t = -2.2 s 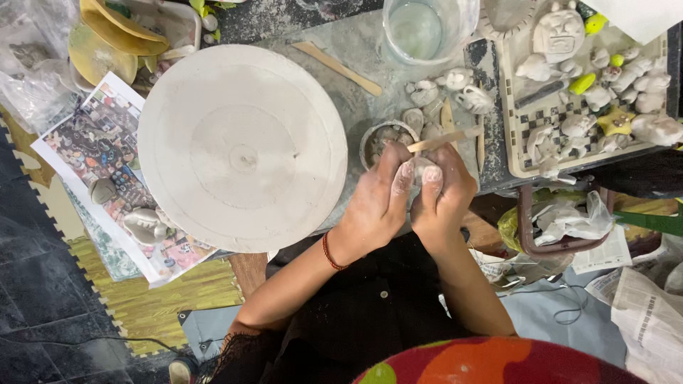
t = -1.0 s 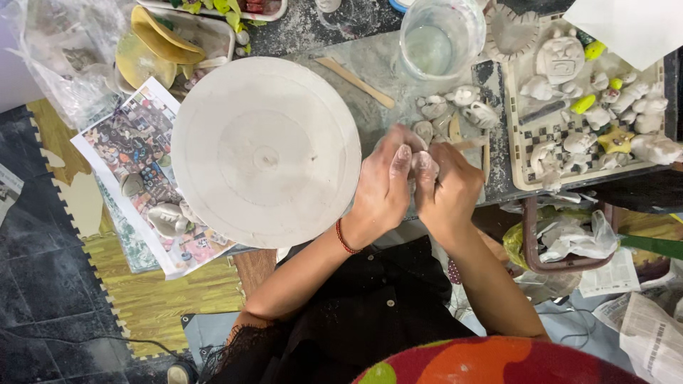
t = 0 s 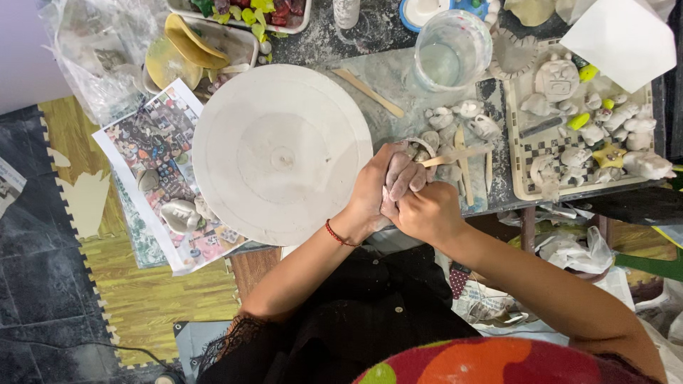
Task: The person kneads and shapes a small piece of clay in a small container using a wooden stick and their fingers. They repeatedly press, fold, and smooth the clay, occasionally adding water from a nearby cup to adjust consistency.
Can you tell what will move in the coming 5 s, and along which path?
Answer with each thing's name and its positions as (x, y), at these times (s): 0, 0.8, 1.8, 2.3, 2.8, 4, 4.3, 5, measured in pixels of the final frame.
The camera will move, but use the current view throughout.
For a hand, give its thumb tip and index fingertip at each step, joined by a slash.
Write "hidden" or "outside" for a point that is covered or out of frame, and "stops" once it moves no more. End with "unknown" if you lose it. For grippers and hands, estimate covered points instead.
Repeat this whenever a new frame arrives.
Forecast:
small gray clay piece: (391, 192) (405, 151) (422, 153) (419, 154) (420, 157) (423, 157) (422, 154) (422, 151)
left hand: (401, 141)/(380, 179) (402, 143)/(420, 129) (417, 159)/(424, 135) (418, 156)/(419, 155) (417, 149)/(420, 142) (408, 142)/(414, 123) (421, 151)/(418, 148) (417, 152)/(416, 145)
right hand: (384, 195)/(401, 198) (424, 153)/(435, 150) (441, 159)/(433, 158) (431, 141)/(431, 136) (428, 147)/(423, 146) (428, 154)/(430, 148) stops

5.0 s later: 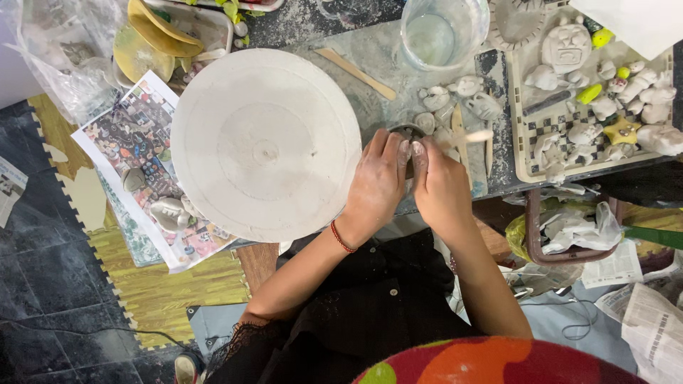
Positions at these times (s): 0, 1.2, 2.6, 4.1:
small gray clay piece: (411, 147) (413, 152) (411, 154) (417, 165)
left hand: (405, 150)/(403, 143) (408, 149)/(409, 144) (408, 153)/(412, 146) (415, 186)/(381, 113)
right hand: (416, 149)/(419, 141) (417, 151)/(409, 150) (419, 150)/(420, 140) (427, 149)/(418, 164)

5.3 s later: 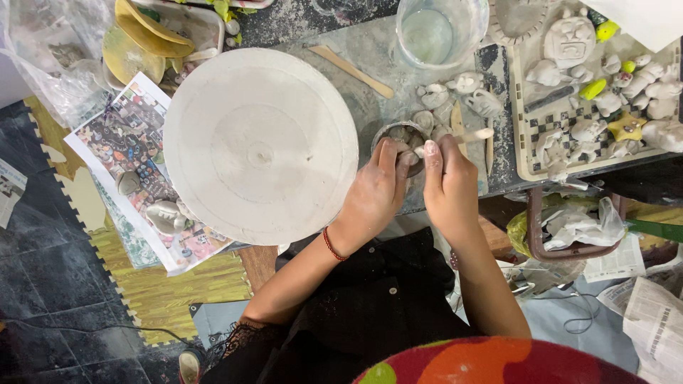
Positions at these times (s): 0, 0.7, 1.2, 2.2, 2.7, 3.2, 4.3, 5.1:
small gray clay piece: (415, 155) (418, 160) (419, 159) (414, 157) (412, 153) (414, 153) (412, 153) (433, 163)
left hand: (409, 160)/(404, 151) (407, 152)/(415, 146) (414, 154)/(417, 149) (408, 143)/(411, 153) (405, 156)/(402, 149) (407, 154)/(397, 131) (414, 146)/(404, 132) (409, 154)/(411, 132)
right hand: (428, 144)/(428, 151) (417, 166)/(422, 153) (415, 172)/(420, 156) (418, 159)/(416, 146) (419, 151)/(420, 147) (422, 156)/(423, 147) (413, 154)/(417, 148) (442, 158)/(426, 137)

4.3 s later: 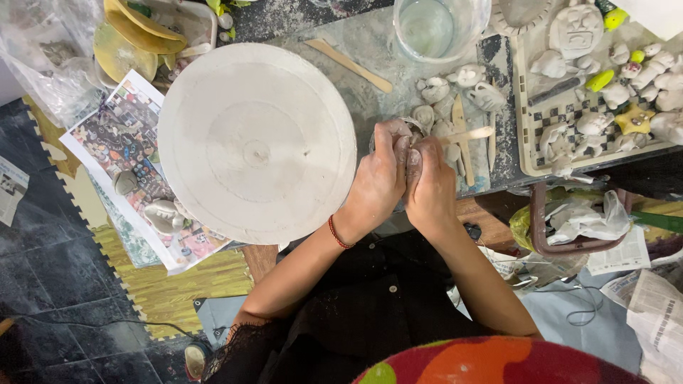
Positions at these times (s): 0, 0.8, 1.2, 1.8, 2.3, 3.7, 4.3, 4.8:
small gray clay piece: (409, 151) (430, 163) (412, 154) (415, 154) (407, 155) (408, 150) (407, 143) (400, 143)
left hand: (410, 144)/(400, 130) (405, 154)/(407, 131) (411, 162)/(406, 151) (409, 159)/(411, 151) (402, 159)/(396, 148) (403, 151)/(405, 142) (405, 154)/(402, 145) (400, 158)/(396, 152)
right hand: (409, 152)/(414, 146) (439, 158)/(423, 136) (424, 147)/(411, 111) (421, 155)/(422, 138) (415, 158)/(419, 149) (419, 148)/(402, 156) (417, 144)/(402, 163) (409, 147)/(404, 162)

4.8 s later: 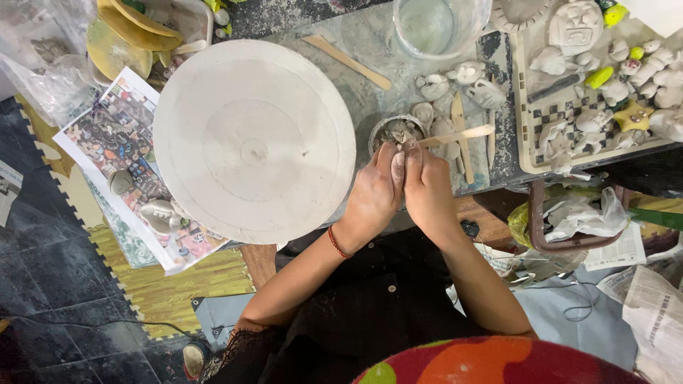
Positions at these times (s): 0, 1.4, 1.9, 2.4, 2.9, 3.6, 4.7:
small rounded clay figurine: (432, 86) (432, 86) (451, 124) (414, 149) (397, 139) (399, 138) (382, 131)
left hand: (403, 157)/(398, 151) (388, 136)/(389, 111) (427, 153)/(422, 115) (411, 169)/(415, 131) (388, 153)/(386, 121) (397, 153)/(398, 128) (379, 144)/(384, 114)
right hand: (411, 146)/(406, 161) (433, 90)/(436, 76) (467, 119)/(473, 110) (439, 150)/(445, 140) (406, 163)/(407, 153) (424, 106)/(424, 84) (481, 153)/(503, 143)

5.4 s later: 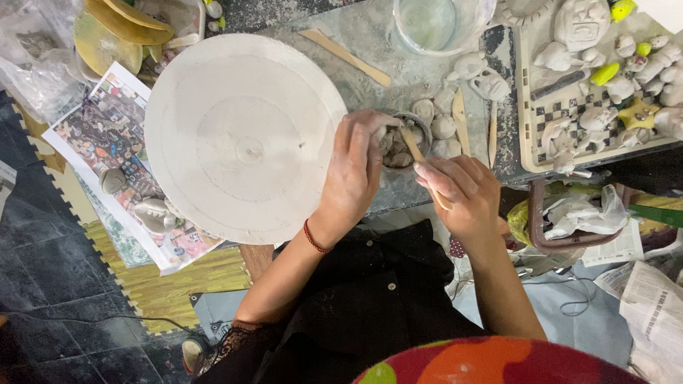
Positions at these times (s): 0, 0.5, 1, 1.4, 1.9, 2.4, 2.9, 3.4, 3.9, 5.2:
wooden stirring stick: (423, 165) (430, 158) (443, 145) (474, 144) (416, 170) (441, 157) (455, 169) stops
small rounded clay figurine: (378, 134) hidden hidden hidden hidden hidden (371, 137) (407, 160) (410, 153) (413, 149)
left hand: (374, 144)/(389, 118) (414, 178)/(392, 107) (410, 178)/(389, 107) (409, 178)/(391, 107) (402, 177)/(386, 107) (419, 177)/(381, 103) (387, 184)/(363, 117) (393, 161)/(392, 143) (407, 152)/(411, 154) (395, 156)/(394, 126)
right hand: (412, 174)/(419, 165) (422, 168)/(427, 156) (438, 138)/(442, 139) (483, 134)/(478, 148) (412, 175)/(415, 166) (442, 157)/(444, 153) (459, 215)/(497, 200) (418, 151)/(420, 150) (421, 151)/(413, 165) (408, 163)/(430, 142)

